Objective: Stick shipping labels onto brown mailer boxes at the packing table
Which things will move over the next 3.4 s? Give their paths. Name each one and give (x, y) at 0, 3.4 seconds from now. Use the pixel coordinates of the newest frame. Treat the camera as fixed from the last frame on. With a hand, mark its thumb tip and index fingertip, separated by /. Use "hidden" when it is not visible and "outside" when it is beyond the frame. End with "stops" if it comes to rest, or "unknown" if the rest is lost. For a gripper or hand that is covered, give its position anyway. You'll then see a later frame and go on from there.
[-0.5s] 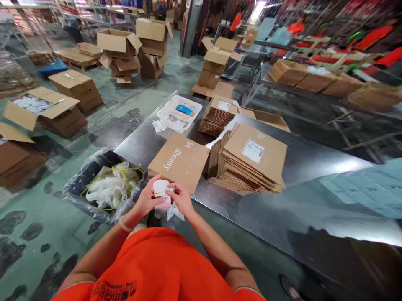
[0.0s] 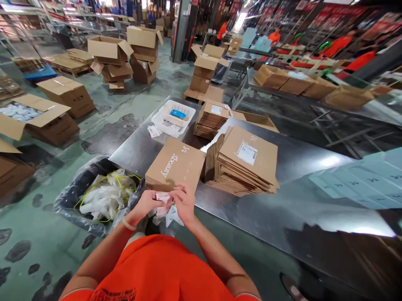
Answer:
left hand: (166, 206)/(165, 200) (153, 186)/(150, 185)
right hand: (173, 192)/(169, 195) (171, 207)/(172, 200)

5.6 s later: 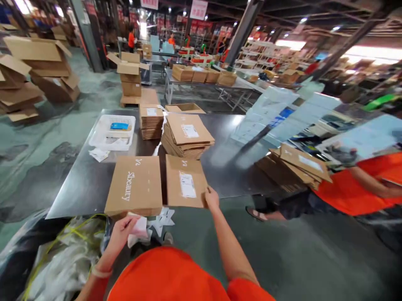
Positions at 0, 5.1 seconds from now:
strip of white shipping labels: (138, 227) (123, 234)
left hand: (143, 220)/(141, 219) (119, 211)/(115, 203)
right hand: (209, 188)/(206, 187) (148, 178)/(153, 172)

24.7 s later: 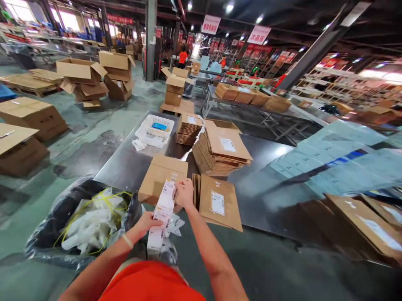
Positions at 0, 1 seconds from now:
strip of white shipping labels: (160, 219) (145, 223)
left hand: (166, 224)/(164, 220) (148, 198)/(149, 193)
right hand: (175, 185)/(176, 188) (185, 187)/(189, 184)

